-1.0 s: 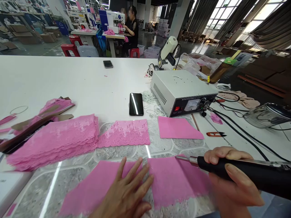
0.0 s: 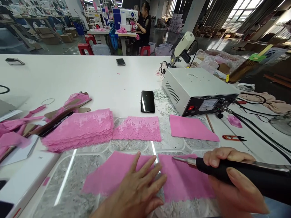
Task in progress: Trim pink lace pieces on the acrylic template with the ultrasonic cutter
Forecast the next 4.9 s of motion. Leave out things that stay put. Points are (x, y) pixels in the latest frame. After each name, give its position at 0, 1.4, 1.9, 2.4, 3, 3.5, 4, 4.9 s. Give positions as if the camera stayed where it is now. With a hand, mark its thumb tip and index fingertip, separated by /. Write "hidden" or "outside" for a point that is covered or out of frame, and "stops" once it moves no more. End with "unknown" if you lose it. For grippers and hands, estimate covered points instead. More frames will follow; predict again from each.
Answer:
black ultrasonic cutter handpiece: (246, 174) (237, 198) (237, 201) (240, 204) outside outside (275, 209) (275, 209)
lined pink lace panel: (184, 178) (184, 178) (184, 178) (184, 178) (202, 178) (191, 185) (151, 180) (129, 172)
left hand: (162, 200)/(167, 176) (143, 186)/(163, 177) (143, 189)/(169, 181) (142, 190)/(169, 180) (181, 168)/(186, 176) (227, 184)/(227, 190) (130, 162)/(133, 157) (100, 159)/(103, 159)
right hand: (226, 166)/(230, 161) (224, 196)/(222, 190) (226, 201)/(223, 195) (224, 202)/(226, 201) outside unknown

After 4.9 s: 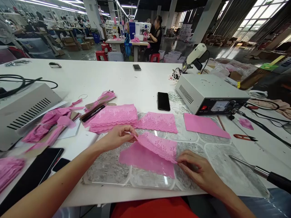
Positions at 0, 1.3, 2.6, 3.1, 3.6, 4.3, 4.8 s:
lined pink lace panel: (158, 147) (152, 148) (115, 115) stops
lined pink lace panel: (145, 160) (152, 153) hidden hidden hidden hidden hidden
pink lace piece: (158, 122) (158, 122) (158, 122) (162, 119) (163, 120) (148, 152) (146, 153)
left hand: (136, 136)/(136, 137) (120, 141)/(120, 146) (141, 127)/(138, 127) (143, 125)/(140, 125) (145, 124)/(144, 124) (124, 163)/(118, 172) (122, 166)/(122, 172)
right hand: (180, 161)/(178, 167) (173, 147)/(177, 153) (160, 127)/(158, 129) (148, 130)/(148, 127) (149, 124)/(148, 126) (174, 162)/(167, 164) (154, 166)/(151, 170)

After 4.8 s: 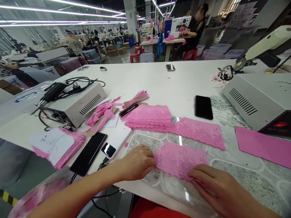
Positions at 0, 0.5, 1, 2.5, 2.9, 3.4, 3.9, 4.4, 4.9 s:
pink lace piece: (181, 160) (183, 157) (183, 156) (184, 155) (208, 161) (259, 181) (259, 183) (283, 194) (283, 194)
pink lace piece: hidden hidden hidden hidden (179, 159) (204, 156) (223, 158) stops
plain pink lining piece: (266, 145) (266, 145) (266, 145) (266, 145) (266, 145) (266, 145) (266, 145) (274, 144) (275, 143)
left hand: (154, 164)/(153, 170) (155, 166)/(154, 167) (151, 167)/(152, 168) (149, 168)/(153, 168) (150, 167)/(159, 168) (209, 190)/(230, 185) (229, 187)/(230, 187) (252, 143)/(248, 137) (251, 144)/(244, 139)
right hand: (192, 178)/(186, 180) (161, 168)/(161, 172) (161, 167)/(161, 173) (154, 160)/(160, 164) (236, 158)/(233, 170) outside outside outside outside

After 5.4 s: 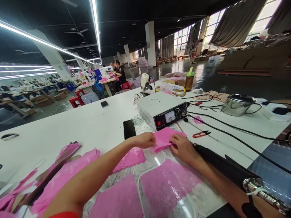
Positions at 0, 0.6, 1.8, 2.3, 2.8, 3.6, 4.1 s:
plain pink lining piece: (164, 139) (172, 179) (176, 180) (174, 179) (169, 180) (105, 197) (116, 210)
left hand: (160, 147)/(159, 144) (157, 199)/(157, 207) (160, 201)/(159, 209) (160, 216)/(159, 217) (153, 206)/(155, 212) (100, 177)/(111, 193) (105, 211)/(110, 200)
right hand: (173, 143)/(170, 145) (189, 182)/(184, 184) (168, 207)/(162, 211) (168, 205)/(164, 212) (178, 189)/(171, 188) (102, 217)/outside (143, 182)/(142, 187)

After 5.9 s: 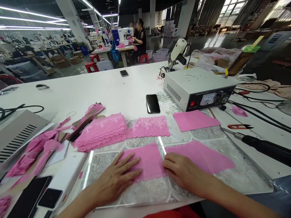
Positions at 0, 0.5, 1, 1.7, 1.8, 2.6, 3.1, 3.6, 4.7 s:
black ultrasonic cutter handpiece: (270, 151) (270, 151) (270, 151) (270, 151) (270, 151) (270, 151) (270, 151) (285, 158) outside
plain pink lining piece: (143, 162) (146, 153) stops
plain pink lining piece: (202, 157) (202, 157) (202, 157) (207, 157) (211, 156) (201, 158) stops
left hand: (129, 179)/(143, 172) (128, 178)/(142, 173) (167, 170)/(181, 170) (187, 166)/(195, 167) (196, 164)/(208, 161) (196, 164)/(211, 157) stops
right hand: (169, 168)/(167, 174) (170, 168)/(170, 177) (240, 173)/(233, 170) (249, 164)/(241, 162) (250, 163)/(243, 159) (249, 163)/(240, 158) (247, 166)/(231, 155) (259, 145)/(282, 137) outside

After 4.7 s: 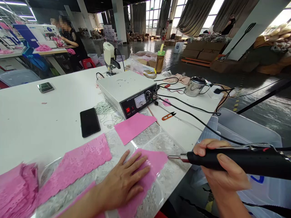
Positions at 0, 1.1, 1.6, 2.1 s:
black ultrasonic cutter handpiece: (236, 160) hidden outside outside

